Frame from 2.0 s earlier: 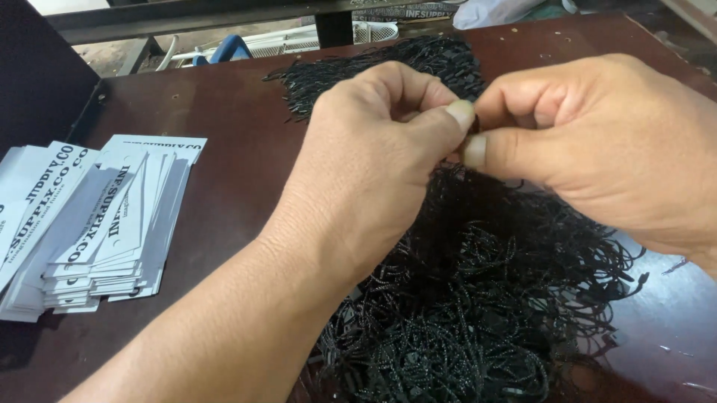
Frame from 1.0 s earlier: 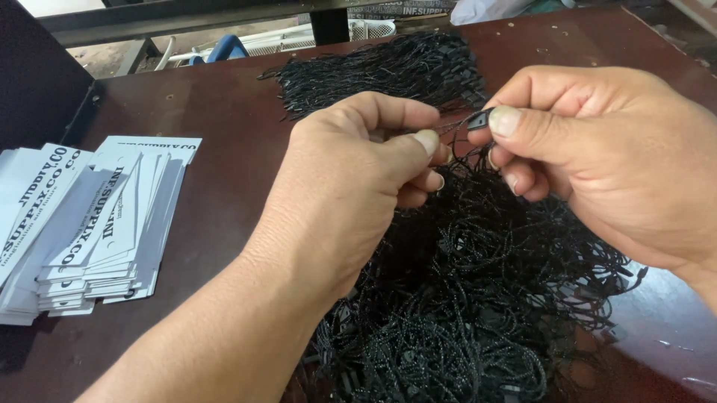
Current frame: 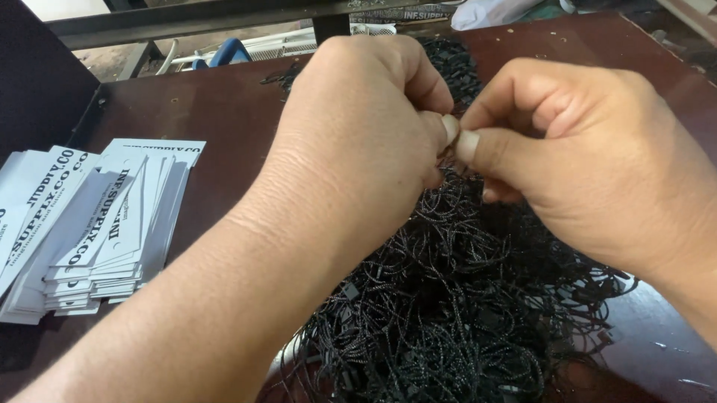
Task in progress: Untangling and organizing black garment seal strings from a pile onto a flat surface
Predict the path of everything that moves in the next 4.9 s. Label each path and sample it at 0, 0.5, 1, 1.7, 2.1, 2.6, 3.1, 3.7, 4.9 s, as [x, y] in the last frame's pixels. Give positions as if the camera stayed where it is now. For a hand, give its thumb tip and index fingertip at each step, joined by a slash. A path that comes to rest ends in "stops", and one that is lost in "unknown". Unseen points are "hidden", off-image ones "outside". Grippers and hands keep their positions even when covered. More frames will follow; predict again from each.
black seal string: [457, 148] [468, 143] [475, 139] [444, 138] [488, 121] [505, 106] [400, 131] stops
left hand: [432, 130]/[448, 132] [461, 125]/[444, 116] [422, 123]/[411, 103] [418, 34]/[423, 32] [432, 161]/[436, 184] [421, 154]/[412, 172] [301, 130]/[308, 143] [302, 132]/[312, 141] [410, 200]/[401, 218]
right hand: [458, 140]/[463, 155] [469, 120]/[476, 129] [494, 106]/[506, 105] [457, 94]/[441, 127] [547, 21]/[518, 53] [596, 43]/[573, 38] [506, 135]/[489, 136] [497, 115]/[493, 120] [494, 154]/[468, 156]

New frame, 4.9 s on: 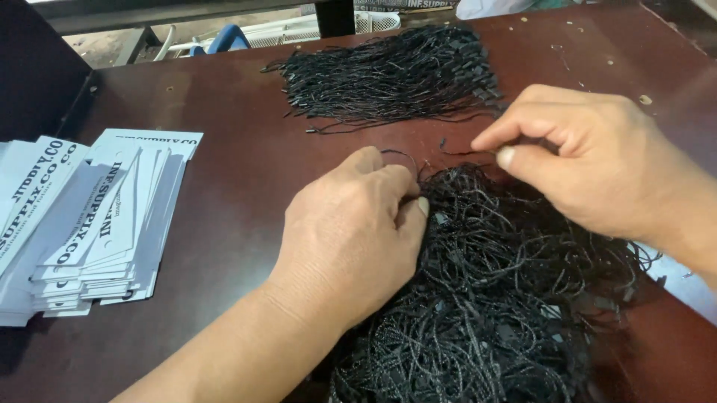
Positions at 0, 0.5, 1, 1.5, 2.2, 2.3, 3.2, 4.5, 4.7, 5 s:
black seal string: hidden [499, 179] [504, 147] [506, 93] [511, 88] [505, 75] [420, 144] [412, 116] [414, 116] [406, 119]
left hand: [416, 199]/[405, 218] [396, 192]/[395, 209] [408, 152]/[396, 117] [447, 136]/[437, 159] [462, 113]/[468, 133] [434, 109]/[437, 131] [314, 153]/[324, 165] [320, 116]/[313, 128] [319, 121]/[313, 133] [289, 129]/[295, 112]
right hand: [506, 151]/[478, 153] [526, 181]/[515, 182] [530, 120]/[540, 107] [574, 36]/[555, 24] [547, 50]/[554, 31] [574, 34]/[575, 18] [520, 134]/[514, 139] [501, 106]/[513, 120] [510, 102]/[514, 119] [531, 114]/[530, 119]

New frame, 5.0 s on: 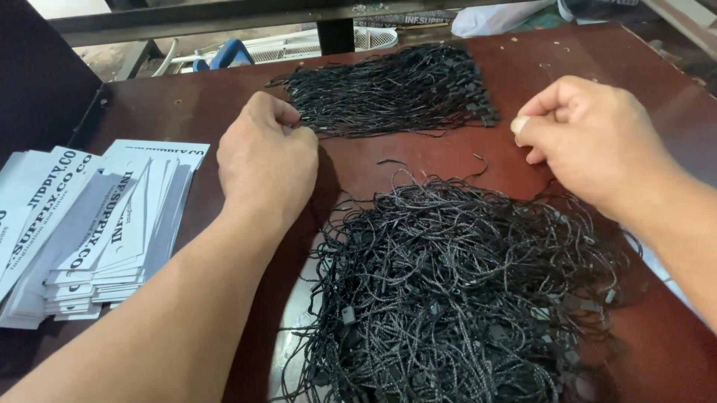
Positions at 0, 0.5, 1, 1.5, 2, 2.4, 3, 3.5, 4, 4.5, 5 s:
black seal string: hidden [471, 193] [483, 175] [487, 175] [490, 175] [489, 178] [514, 89] [402, 98] [401, 87] [403, 92] [396, 93]
left hand: [292, 141]/[297, 126] [313, 149]/[309, 141] [312, 149]/[317, 151] [311, 149]/[317, 157] [311, 148]/[319, 156] [333, 148]/[340, 145] [455, 133]/[441, 170] [295, 113]/[304, 134] [304, 101]/[308, 115] stops
right hand: [521, 129]/[520, 133] [489, 195]/[478, 202] [526, 166]/[513, 178] [522, 162]/[514, 159] [535, 154]/[510, 159] [503, 171]/[514, 158] [586, 25]/[590, 47] [501, 76]/[505, 73] [490, 74]/[494, 71] [492, 81]/[493, 81] [483, 83]/[482, 84]

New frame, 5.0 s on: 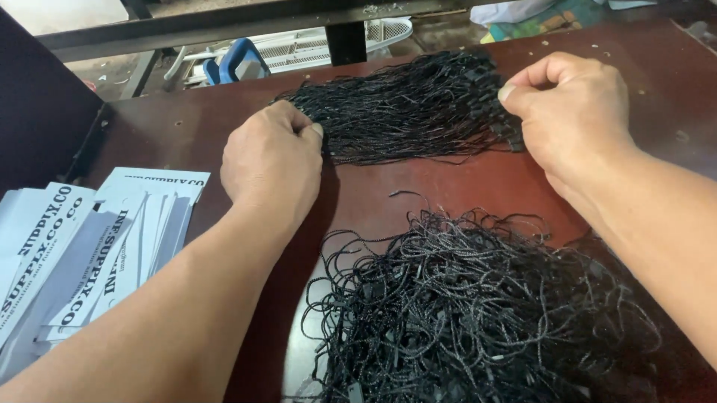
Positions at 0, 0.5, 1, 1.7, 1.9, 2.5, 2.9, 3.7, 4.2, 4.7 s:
black seal string: hidden hidden [474, 226] [495, 189] [512, 185] [509, 199] [477, 210] [491, 190] [502, 198] [504, 215]
left hand: [309, 128]/[313, 143] [297, 120]/[304, 124] [391, 197]/[377, 209] [384, 198]/[375, 209] [384, 200]/[378, 210] [397, 206]/[404, 215] [423, 246]/[430, 228] [453, 218]/[450, 198] [482, 206]/[492, 183] [498, 227]/[476, 240]
right hand: [509, 98]/[507, 100] [538, 90]/[529, 84] [500, 245]/[476, 225] [536, 188]/[511, 186] [544, 187]/[528, 181] [536, 200]/[525, 192] [513, 222]/[493, 209] [533, 202]/[509, 187] [496, 216]/[499, 184] [500, 227]/[495, 205]

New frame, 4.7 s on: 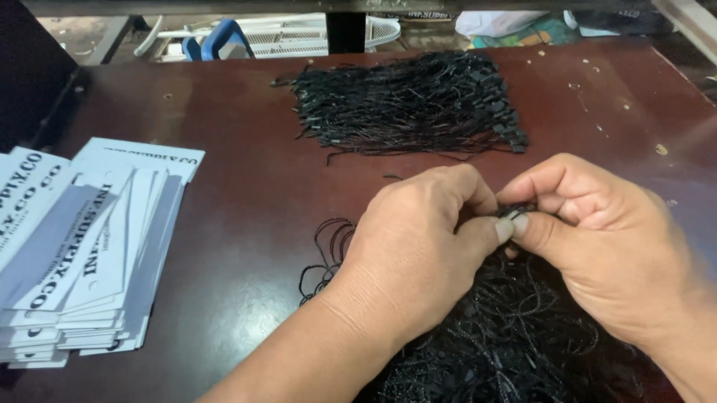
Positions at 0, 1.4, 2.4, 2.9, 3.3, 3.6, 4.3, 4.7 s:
black seal string: [510, 213] [492, 200] [527, 243] [498, 175] [517, 175] [512, 152] [522, 196] hidden
left hand: [507, 224]/[485, 235] [483, 194]/[462, 228] [547, 215]/[523, 237] [490, 174]/[493, 193] [490, 175]/[484, 201] [469, 151]/[462, 180] [517, 193]/[499, 181] [462, 264]/[436, 251]
right hand: [501, 226]/[498, 204] [514, 202]/[515, 190] [466, 271]/[464, 104] [558, 164]/[548, 120] [554, 167]/[537, 159] [592, 147]/[564, 133] [548, 193]/[525, 172] [508, 237]/[502, 231]

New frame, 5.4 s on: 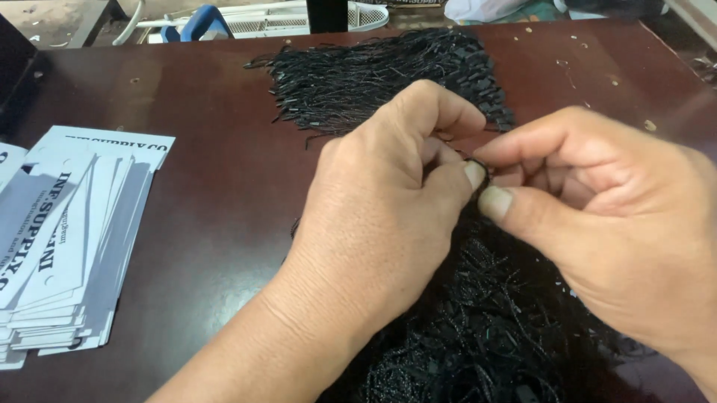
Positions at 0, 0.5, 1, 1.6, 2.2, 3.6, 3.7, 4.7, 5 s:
black seal string: [484, 177] [505, 157] [524, 173] [518, 126] [518, 98] [497, 126] [488, 126] [491, 114] [492, 108]
left hand: [464, 172]/[482, 143] [487, 183]/[487, 204] [399, 218]/[459, 229] [463, 153]/[476, 175] [550, 111]/[515, 66] [498, 141]/[501, 125] [484, 134]/[497, 123] [458, 120]/[456, 153] [440, 92]/[450, 116]
right hand: [480, 200]/[476, 158] [522, 123]/[539, 116] [592, 141]/[574, 125] [574, 86]/[570, 71] [513, 97]/[523, 70] [499, 141]/[494, 117] [492, 136]/[495, 118] [516, 116]/[534, 104] [545, 123]/[536, 116]

